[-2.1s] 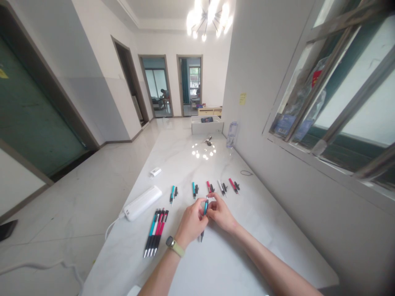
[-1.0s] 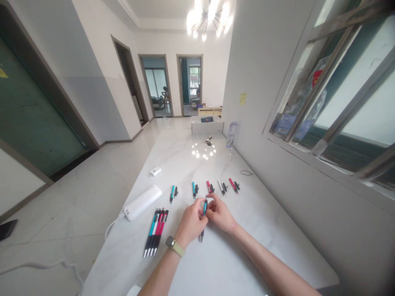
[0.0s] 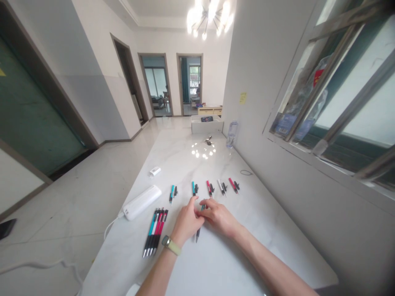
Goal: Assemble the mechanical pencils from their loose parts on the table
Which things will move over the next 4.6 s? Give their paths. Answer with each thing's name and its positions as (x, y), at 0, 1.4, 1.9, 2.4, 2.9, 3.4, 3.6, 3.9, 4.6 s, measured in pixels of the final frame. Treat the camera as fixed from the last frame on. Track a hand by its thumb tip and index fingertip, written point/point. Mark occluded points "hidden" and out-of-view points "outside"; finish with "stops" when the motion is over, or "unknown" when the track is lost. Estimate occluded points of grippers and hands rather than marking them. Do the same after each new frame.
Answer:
teal mechanical pencil with black grip: (201, 223) (170, 231) (166, 233) (163, 234) (165, 234) (164, 235) (165, 234) stops
left hand: (200, 217)/(201, 198) (157, 226)/(158, 216) (154, 224)/(155, 218) (154, 225)/(154, 220) (154, 225)/(155, 220) (156, 224)/(156, 221) (157, 225)/(156, 220) stops
right hand: (204, 215)/(198, 216) (169, 237)/(169, 233) (171, 227)/(166, 223) (165, 228)/(170, 222) (166, 226)/(171, 226) (164, 224)/(169, 226) (166, 226)/(170, 226) (171, 224)/(173, 228) (169, 226)/(172, 233)

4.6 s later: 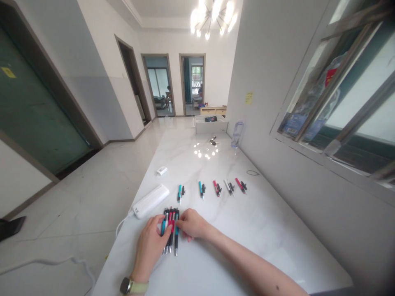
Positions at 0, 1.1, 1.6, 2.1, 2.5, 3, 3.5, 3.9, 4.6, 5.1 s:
teal pencil barrel: (180, 192) hidden hidden hidden (209, 209) (206, 193) hidden hidden (211, 207) (214, 210)
black pencil grip section: (183, 190) (184, 189) (197, 199) (215, 212) (219, 210) stops
thin white refill tube: (180, 198) (180, 198) (180, 198) (180, 198) (180, 198) (180, 198) (180, 198) (180, 198) (180, 198) (221, 222)
left hand: (169, 224)/(166, 218) (188, 191)/(184, 183) (192, 196)/(194, 195) (213, 215)/(216, 212) (212, 209)/(214, 206) (209, 199)/(207, 191) (205, 196)/(204, 199) (212, 214)/(211, 209) (212, 213)/(211, 205) (218, 212)/(216, 207)

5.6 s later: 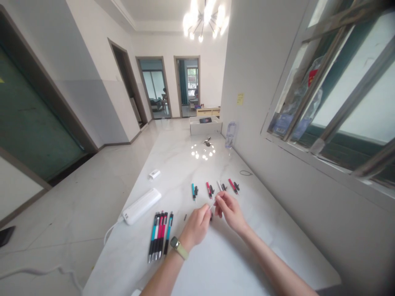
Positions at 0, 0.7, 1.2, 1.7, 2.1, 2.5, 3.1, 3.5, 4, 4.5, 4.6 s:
teal pencil barrel: (202, 213) (200, 214) (207, 216) (205, 214) (204, 224) (206, 216) (207, 216) (209, 217) (209, 217) (208, 215) (206, 215)
thin white refill tube: (214, 206) (211, 204) (212, 205) (212, 205) (213, 207) (220, 200) (219, 202) (214, 205) stops
left hand: (209, 209)/(211, 220) (207, 208)/(210, 206) (208, 206)/(212, 208) (211, 207)/(213, 209) (212, 207)/(215, 208) (211, 206)/(212, 203) (214, 209)/(214, 205) (212, 206)/(211, 203) (212, 206)/(211, 202) (213, 208)/(213, 204) (214, 209)/(214, 206)
right hand: (217, 197)/(217, 202) (216, 197)/(216, 203) (215, 198)/(216, 205) (216, 197)/(217, 205) (215, 200)/(216, 203) (227, 190)/(227, 191) (224, 192)/(225, 194) (216, 200)/(217, 202) (216, 200)/(217, 202) (214, 203)/(215, 207) (213, 204)/(215, 207)

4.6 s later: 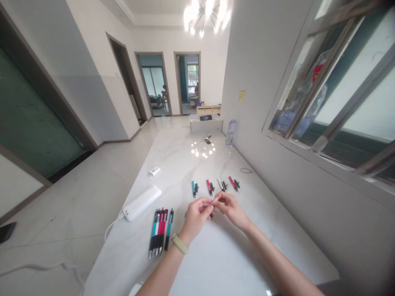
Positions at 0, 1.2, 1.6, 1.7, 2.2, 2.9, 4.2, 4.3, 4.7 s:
teal pencil barrel: (206, 212) (183, 202) (200, 206) (202, 207) hidden hidden hidden hidden hidden
black pencil grip section: (210, 211) (210, 211) (210, 211) (210, 211) (210, 211) (210, 211) (216, 188) stops
thin white refill tube: (214, 202) (185, 185) (205, 196) (206, 197) (209, 197) (207, 194) (209, 197) stops
small metal spring: (186, 214) hidden (213, 186) (213, 188) (214, 190) (210, 190) hidden hidden hidden
left hand: (214, 206)/(214, 203) (184, 188)/(186, 189) (204, 199)/(205, 200) (205, 200)/(205, 200) (207, 201)/(207, 202) stops
right hand: (214, 201)/(216, 204) (199, 212)/(191, 213) (216, 186)/(214, 188) (215, 187)/(213, 189) (214, 188)/(213, 192) (211, 191)/(210, 199) (220, 183)/(218, 183) stops

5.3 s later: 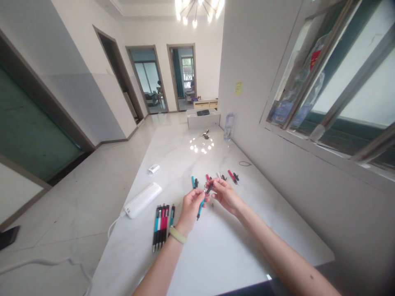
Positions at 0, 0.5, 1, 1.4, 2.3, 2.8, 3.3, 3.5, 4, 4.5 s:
right hand: (215, 181)/(212, 185) (211, 187)/(207, 182) (210, 195)/(205, 182) (210, 196)/(206, 185) (206, 199)/(204, 182) (207, 198)/(204, 180) (206, 196)/(202, 183) (206, 196)/(202, 184) (205, 196)/(203, 190) (206, 196)/(203, 191)

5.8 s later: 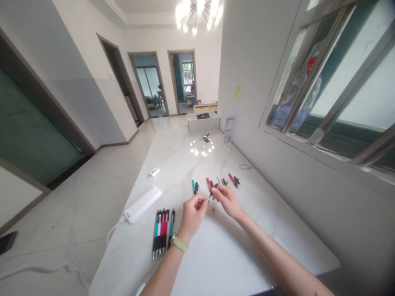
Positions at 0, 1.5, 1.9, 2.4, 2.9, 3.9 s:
right hand: (213, 188)/(215, 198) (211, 191)/(209, 193) (211, 191)/(207, 192) (209, 194)/(209, 198) (210, 192)/(209, 196) (212, 190)/(208, 189)

